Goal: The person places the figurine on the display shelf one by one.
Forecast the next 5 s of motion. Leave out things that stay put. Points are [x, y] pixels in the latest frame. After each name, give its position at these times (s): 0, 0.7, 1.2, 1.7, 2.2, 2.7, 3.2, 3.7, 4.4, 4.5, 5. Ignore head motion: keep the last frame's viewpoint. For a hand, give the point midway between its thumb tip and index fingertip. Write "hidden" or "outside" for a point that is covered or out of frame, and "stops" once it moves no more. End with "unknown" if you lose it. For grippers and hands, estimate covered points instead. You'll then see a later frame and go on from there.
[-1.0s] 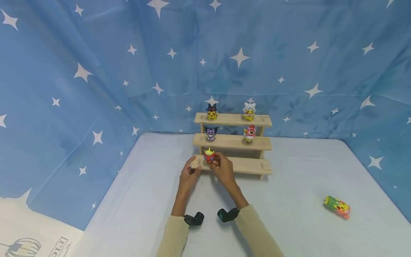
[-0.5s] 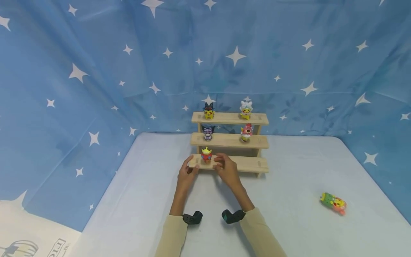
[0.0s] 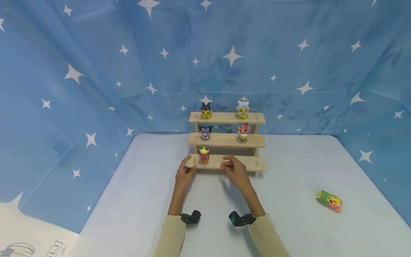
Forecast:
pink-hooded yellow and green figurine: [329, 201] [329, 201] [329, 201] [330, 200] [327, 197] [323, 190] [319, 187] [301, 176] [261, 160] [258, 159] [248, 159]
right hand: [225, 163] [264, 170] [316, 186] [342, 198] [336, 194] [329, 189] [323, 184] [305, 173] [264, 160] [261, 159] [251, 159]

